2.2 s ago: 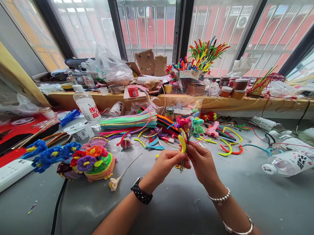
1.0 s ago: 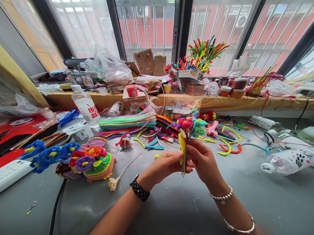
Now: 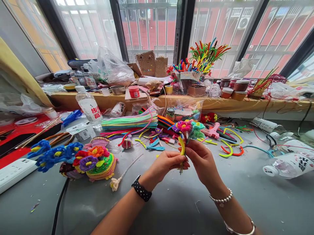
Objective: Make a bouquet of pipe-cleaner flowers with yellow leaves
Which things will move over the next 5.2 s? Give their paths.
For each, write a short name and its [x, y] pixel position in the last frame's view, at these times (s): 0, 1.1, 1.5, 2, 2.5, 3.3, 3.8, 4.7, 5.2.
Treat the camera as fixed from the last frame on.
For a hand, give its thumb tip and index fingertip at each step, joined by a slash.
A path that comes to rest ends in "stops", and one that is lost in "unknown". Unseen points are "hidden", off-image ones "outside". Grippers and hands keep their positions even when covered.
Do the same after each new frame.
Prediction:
pipe-cleaner flower bouquet: [186, 136] [150, 118] [148, 117] [148, 117] [173, 127] [177, 131] [176, 129] [178, 133] [177, 132]
blue pipe-cleaner leaf: [157, 148] [157, 148] [154, 149] [163, 143] [178, 148] [178, 149] [178, 142] [180, 144] [180, 142]
left hand: [186, 156]/[188, 164] [155, 135]/[157, 138] [152, 134]/[155, 137] [153, 134]/[155, 138] [174, 145]/[177, 149] [178, 149]/[182, 152] [176, 148]/[181, 150] [179, 155]/[182, 160] [178, 152]/[183, 159]
right hand: [186, 150]/[185, 143] [165, 156]/[165, 156] [159, 149]/[158, 149] [170, 141]/[168, 141] [182, 141]/[183, 138] [181, 144]/[181, 138] [178, 147]/[182, 148] [178, 151]/[182, 149] [178, 147]/[178, 153]

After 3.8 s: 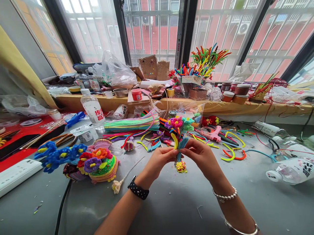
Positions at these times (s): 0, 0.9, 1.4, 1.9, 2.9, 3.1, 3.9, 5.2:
pipe-cleaner flower bouquet: [179, 132] [181, 136] [180, 135] [178, 135] [152, 120] [158, 122] [173, 130] [178, 133]
blue pipe-cleaner leaf: [182, 146] [184, 147] [183, 145] [182, 146] [156, 128] [162, 130] [176, 142] [179, 142]
yellow pipe-cleaner leaf: hidden hidden hidden hidden [165, 154] [178, 137] [180, 136] [185, 141]
left hand: [178, 151]/[183, 153] [181, 158]/[185, 163] [181, 155]/[186, 163] [180, 157]/[182, 165] [157, 139]/[160, 143] [163, 142]/[166, 147] [174, 150]/[175, 156] [176, 151]/[178, 160]
right hand: [180, 150]/[184, 151] [180, 154]/[185, 152] [181, 150]/[181, 156] [181, 150]/[182, 158] [170, 156]/[169, 157] [176, 145]/[175, 146] [176, 147]/[175, 146] [181, 146]/[178, 149]

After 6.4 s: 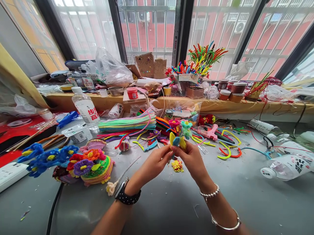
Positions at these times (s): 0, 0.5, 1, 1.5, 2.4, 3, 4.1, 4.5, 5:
left hand: [175, 153]/[178, 157] [176, 155]/[181, 153] [177, 153]/[180, 156] [176, 151]/[181, 154] [175, 150]/[179, 149] [177, 151]/[181, 152] [179, 151]/[185, 147] [178, 151]/[184, 147] [180, 154]/[185, 156]
right hand: [172, 147]/[173, 147] [172, 147]/[172, 147] [173, 146]/[175, 149] [173, 146]/[176, 149] [183, 140]/[183, 145] [181, 141]/[181, 142] [180, 144]/[181, 146] [179, 144]/[177, 144] [179, 147]/[172, 146]

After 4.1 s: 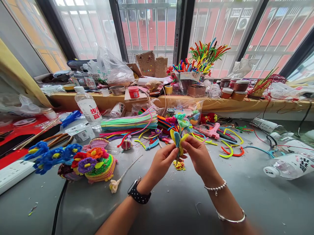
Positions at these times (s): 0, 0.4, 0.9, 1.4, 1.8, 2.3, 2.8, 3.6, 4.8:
pipe-cleaner flower bouquet: [180, 131] [179, 130] [183, 132] [183, 132] [184, 132] [184, 132] [155, 118] [135, 111] [166, 123]
blue pipe-cleaner leaf: [177, 139] [176, 138] [178, 141] [177, 140] [177, 140] [176, 141] [146, 127] [130, 122] [156, 131]
yellow pipe-cleaner leaf: [183, 140] [182, 138] [184, 140] [183, 139] [183, 139] [184, 139] [156, 127] [138, 120] [166, 133]
blue pipe-cleaner leaf: [154, 144] [154, 144] [154, 144] [154, 144] [154, 144] [154, 144] [155, 143] [156, 142] [183, 144]
left hand: [181, 149]/[187, 145] [180, 149]/[186, 145] [182, 153]/[187, 154] [181, 149]/[183, 155] [180, 149]/[181, 157] [180, 150]/[179, 160] [158, 137]/[159, 142] [142, 130]/[143, 132] [167, 144]/[166, 150]
right hand: [182, 142]/[183, 145] [181, 142]/[179, 142] [181, 145]/[174, 144] [180, 144]/[175, 143] [180, 144]/[175, 147] [180, 145]/[177, 150] [169, 142]/[166, 142] [159, 144]/[158, 144] [188, 137]/[184, 138]

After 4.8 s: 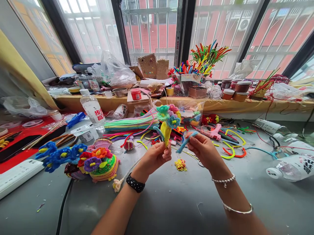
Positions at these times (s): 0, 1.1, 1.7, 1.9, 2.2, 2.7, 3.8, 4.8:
pipe-cleaner flower bouquet: [167, 123] [180, 130] [184, 132] [185, 132] [184, 132] [178, 129] [178, 131] [178, 133]
blue pipe-cleaner leaf: [158, 131] [174, 140] [178, 142] [178, 142] [178, 143] [175, 139] [176, 142] [177, 141]
yellow pipe-cleaner leaf: [167, 134] [181, 136] [185, 138] [185, 138] [185, 139] hidden hidden hidden
blue pipe-cleaner leaf: [184, 144] [184, 134] hidden hidden hidden hidden hidden hidden
left hand: [168, 144]/[168, 150] [176, 145]/[179, 146] [178, 148]/[180, 146] [178, 148]/[181, 146] [178, 148]/[182, 147] [175, 145]/[179, 144] [175, 149]/[177, 151] [178, 151]/[173, 161]
right hand: [189, 138]/[185, 138] [180, 140]/[176, 141] [179, 141]/[177, 141] [180, 140]/[178, 141] [182, 138]/[180, 140] [173, 145]/[172, 141] [174, 146]/[174, 145] [174, 146]/[174, 145]

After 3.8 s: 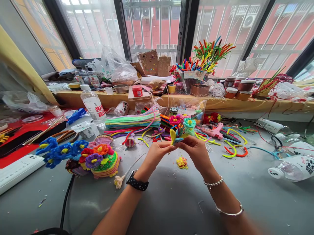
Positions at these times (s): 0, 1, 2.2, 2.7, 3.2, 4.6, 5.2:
pipe-cleaner flower bouquet: [181, 129] [181, 131] [180, 132] [180, 131] [181, 131] [177, 131] [153, 123]
left hand: [177, 147]/[179, 149] [180, 149]/[175, 159] [180, 147]/[183, 140] [174, 145]/[178, 140] [173, 144]/[173, 140] [175, 145]/[175, 139] [165, 134]/[165, 139]
right hand: [176, 144]/[177, 143] [176, 144]/[176, 143] [173, 144]/[173, 142] [172, 143]/[172, 141] [189, 138]/[193, 123] [186, 141]/[183, 127] [166, 149]/[165, 148]

